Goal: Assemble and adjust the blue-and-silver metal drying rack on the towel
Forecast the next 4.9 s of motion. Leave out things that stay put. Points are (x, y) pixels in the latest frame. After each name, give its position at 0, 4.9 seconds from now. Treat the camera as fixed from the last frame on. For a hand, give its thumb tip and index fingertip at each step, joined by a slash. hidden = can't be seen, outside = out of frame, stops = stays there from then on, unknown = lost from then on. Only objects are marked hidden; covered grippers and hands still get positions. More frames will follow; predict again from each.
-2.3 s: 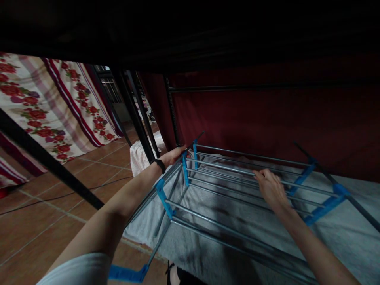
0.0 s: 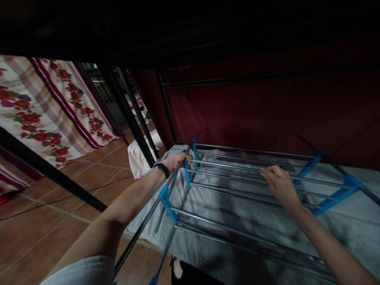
left hand: (194, 158)/(192, 159) (184, 172)/(184, 167)
right hand: (263, 176)/(258, 170) (255, 204)/(244, 196)

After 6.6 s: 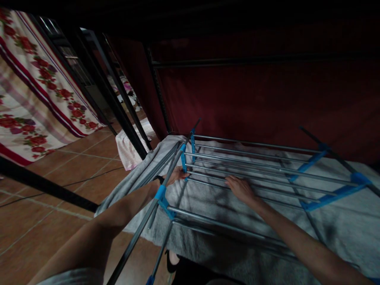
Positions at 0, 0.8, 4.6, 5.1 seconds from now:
left hand: (191, 175)/(189, 173) (191, 172)/(190, 173) (187, 143)/(189, 147) (187, 142)/(189, 147)
right hand: (227, 183)/(225, 183) (226, 183)/(222, 179) (225, 163)/(223, 162) (225, 163)/(224, 162)

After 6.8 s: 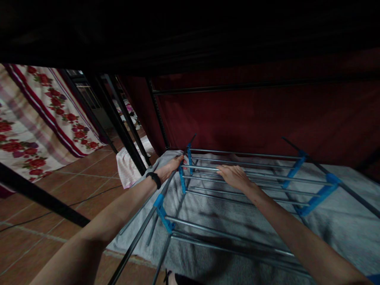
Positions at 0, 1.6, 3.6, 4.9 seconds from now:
right hand: (218, 172)/(217, 172) (219, 176)/(213, 171) (220, 192)/(220, 193) (219, 192)/(218, 189)

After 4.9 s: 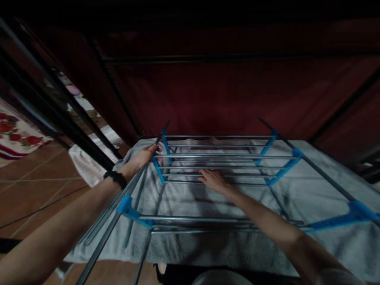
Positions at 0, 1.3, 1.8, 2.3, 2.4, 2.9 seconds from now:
right hand: (200, 179)/(199, 176) (199, 177)/(200, 178) (199, 177)/(200, 178) (200, 178)/(201, 180) (200, 178)/(201, 179) (214, 182)/(208, 177)

